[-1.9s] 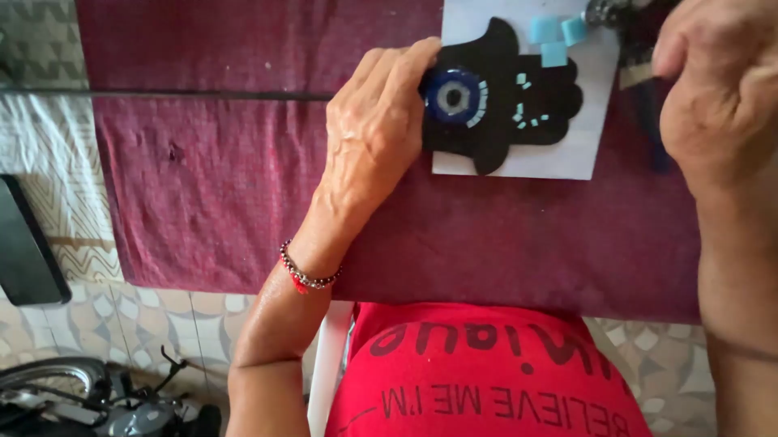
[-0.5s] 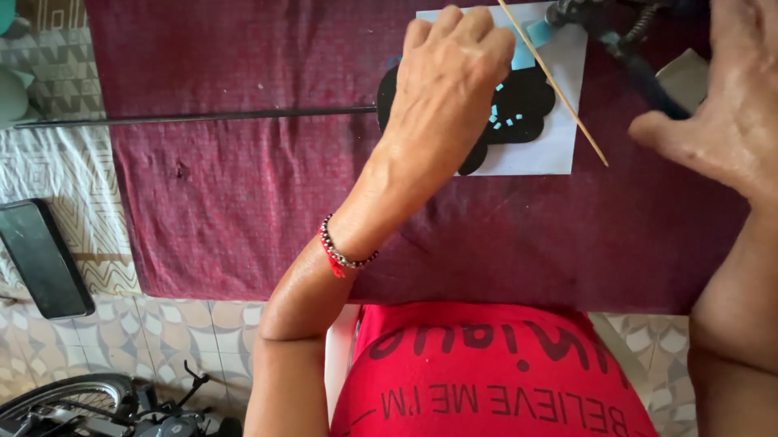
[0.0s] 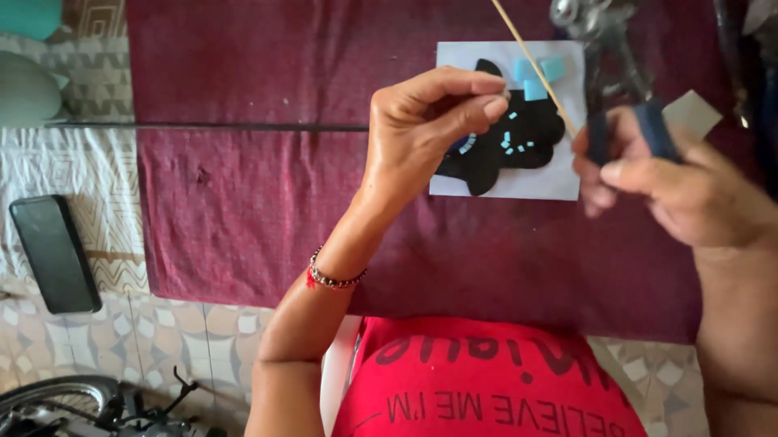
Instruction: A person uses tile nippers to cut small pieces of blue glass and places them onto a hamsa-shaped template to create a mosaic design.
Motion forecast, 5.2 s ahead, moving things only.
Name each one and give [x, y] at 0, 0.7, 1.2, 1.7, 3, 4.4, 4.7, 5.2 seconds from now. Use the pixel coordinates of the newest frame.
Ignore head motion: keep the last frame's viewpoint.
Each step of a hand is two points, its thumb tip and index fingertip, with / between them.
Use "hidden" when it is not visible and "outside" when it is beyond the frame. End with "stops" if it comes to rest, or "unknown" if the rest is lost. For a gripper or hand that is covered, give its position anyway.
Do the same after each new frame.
tile nippers with blue handles: [614, 75] [541, 139] [538, 141] [538, 140] [530, 141] [587, 106] [608, 99] [606, 99]
small light blue glass piece: [504, 93] [491, 77] [487, 81] [485, 83] [488, 82] hidden hidden hidden
left hand: [501, 103]/[499, 82] [483, 85]/[482, 76] [481, 86]/[479, 82] [491, 91]/[483, 79] [487, 97]/[482, 92] [505, 97]/[503, 100] [496, 110]/[498, 119] [508, 117]/[503, 130]
right hand: [608, 168]/[576, 149] [547, 232]/[515, 215] [541, 236]/[525, 222] [549, 232]/[518, 211] [541, 237]/[511, 219] [571, 205]/[550, 183] [593, 193]/[566, 168] [589, 198]/[560, 170]

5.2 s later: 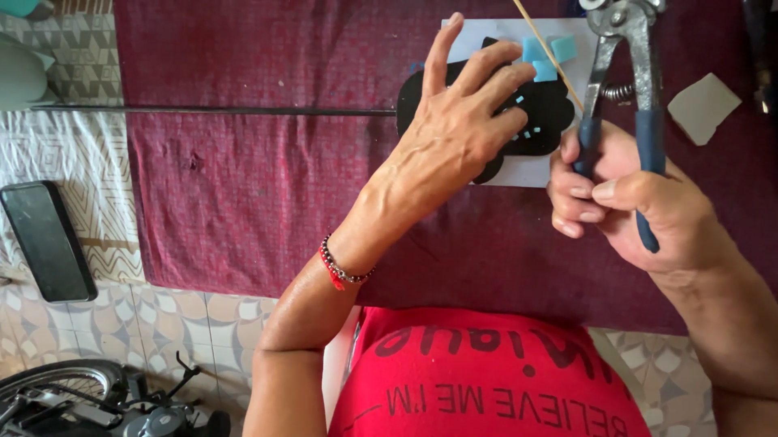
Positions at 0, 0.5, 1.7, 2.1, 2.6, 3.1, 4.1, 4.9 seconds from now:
tile nippers with blue handles: [622, 87] [596, 97] [540, 131] [543, 133] [544, 132] [543, 134] [540, 139] [540, 141]
left hand: [517, 106]/[511, 120] [501, 79]/[516, 78] [480, 87]/[490, 74] [481, 86]/[491, 75] [494, 74]/[496, 45] [501, 79]/[498, 68] [500, 80]/[498, 86] [501, 82]/[498, 86]
right hand: [601, 193]/[571, 163] [584, 203]/[553, 176] [551, 234]/[502, 202] [554, 238]/[498, 200] [549, 230]/[515, 208] [558, 235]/[520, 212] [551, 240]/[510, 217] [545, 238]/[512, 220]

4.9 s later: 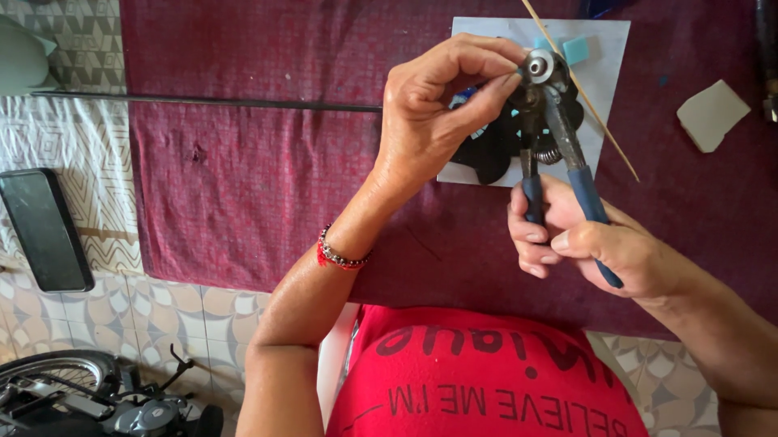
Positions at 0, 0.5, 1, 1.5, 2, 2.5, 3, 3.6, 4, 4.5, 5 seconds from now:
tile nippers with blue handles: [552, 141] [552, 143] [554, 139] [559, 145] [572, 140] [634, 110] [644, 105] [641, 108] [641, 105] [626, 109] [591, 125]
light blue square glass tile: hidden hidden hidden hidden hidden [557, 76] [557, 76] [557, 76] [557, 76] [536, 50] [510, 18]
left hand: [517, 79]/[513, 83] [515, 81]/[512, 87] [515, 79]/[511, 85] [515, 84]/[511, 87] [512, 76]/[515, 83] [511, 95]/[503, 112] [506, 121]/[524, 125] [503, 111]/[513, 128] [556, 101]/[555, 68] [551, 61]/[554, 65] [503, 39]/[505, 18]
right hand: [554, 239]/[520, 220] [556, 245]/[525, 220] [558, 245]/[538, 218] [570, 243]/[537, 221] [564, 234]/[541, 212] [607, 212]/[584, 185] [615, 211]/[592, 181] [612, 216]/[589, 184] [606, 215]/[586, 182] [602, 215]/[574, 185] [585, 228]/[546, 195]

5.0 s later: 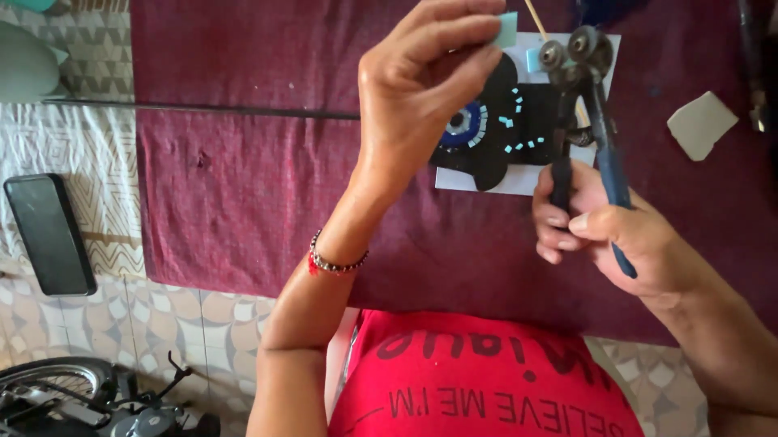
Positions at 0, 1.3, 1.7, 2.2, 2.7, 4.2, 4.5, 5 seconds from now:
tile nippers with blue handles: [583, 131] [558, 142] [556, 143] [555, 144] [558, 141] [555, 147] [557, 145] [560, 145]
light blue square glass tile: [504, 29] [519, 77] [518, 78] [520, 83] [518, 77] [518, 82] [517, 81] [528, 83]
left hand: [498, 49]/[500, 29] [519, 98]/[482, 38] [518, 97]/[484, 42] [520, 98]/[489, 48] [523, 98]/[513, 25] [523, 99]/[533, 61] [516, 99]/[534, 57] [528, 96]/[540, 52]
right hand: [579, 231]/[542, 199] [554, 237]/[524, 212] [555, 239]/[526, 213] [555, 239]/[528, 214] [558, 240]/[532, 216] [560, 250]/[544, 222] [567, 248]/[540, 221] [566, 252]/[529, 218]

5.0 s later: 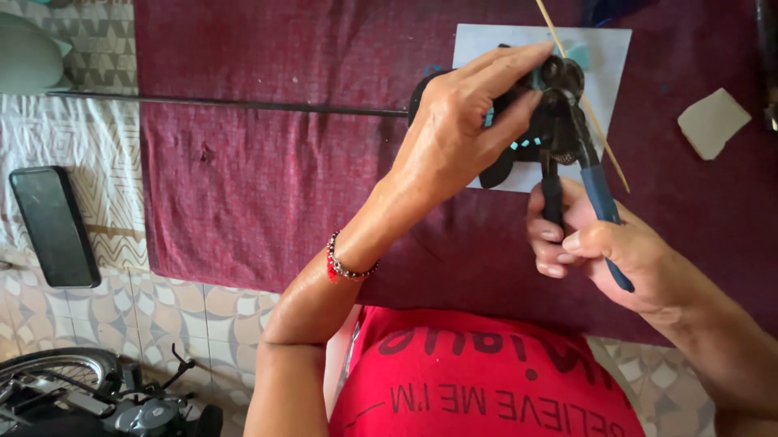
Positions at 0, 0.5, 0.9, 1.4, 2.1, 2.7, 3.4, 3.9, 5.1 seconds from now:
tile nippers with blue handles: [569, 143] [577, 141] [592, 140] [696, 78] [697, 78] [671, 84] [567, 136] [565, 137] [564, 146]
light blue square glass tile: [537, 79] [528, 56] [510, 55] [567, 140] [571, 140] [553, 101] [526, 72] [522, 75] [535, 77]
left hand: [536, 93]/[551, 48] [516, 76]/[540, 27] [518, 69]/[531, 40] [562, 140]/[570, 137] [545, 119]/[554, 91] [551, 116]/[552, 91] [530, 85]/[525, 62] [526, 93]/[523, 73] [542, 99]/[548, 53]
right hand: [572, 252]/[535, 217] [575, 243]/[541, 211] [567, 239]/[550, 210] [567, 145]/[604, 136] [581, 133]/[616, 125] [592, 171]/[593, 144] [557, 234]/[530, 202] [559, 231]/[537, 211] [551, 235]/[552, 223]

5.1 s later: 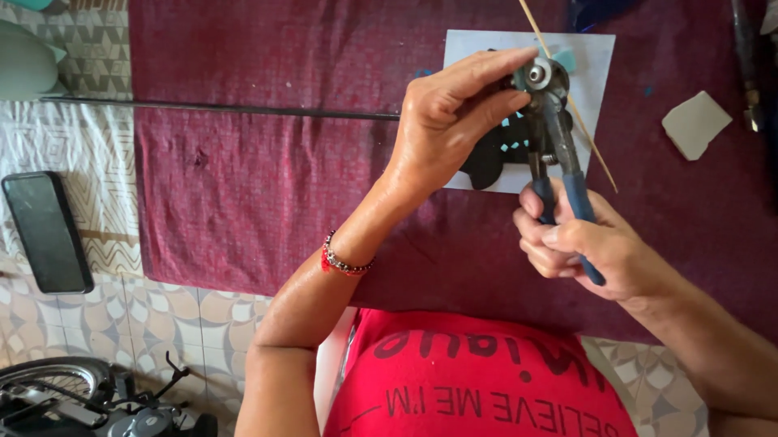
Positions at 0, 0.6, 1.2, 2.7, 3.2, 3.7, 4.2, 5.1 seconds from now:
tile nippers with blue handles: [551, 146] [553, 151] [560, 155] [558, 160] stops
light blue square glass tile: [520, 79] [516, 88] hidden [529, 89] [534, 93] [532, 94] [532, 94] hidden
left hand: [527, 101]/[532, 56] [511, 98]/[533, 70] [511, 87]/[530, 70] [531, 107]/[533, 60] [529, 106]/[529, 94] [528, 107]/[527, 96] stops
right hand: [540, 233]/[540, 222] [558, 241]/[537, 226] [568, 251]/[531, 227] [561, 259]/[535, 236] [559, 257]/[522, 233] [550, 258]/[525, 235] [549, 259]/[526, 236] [549, 258]/[534, 237]

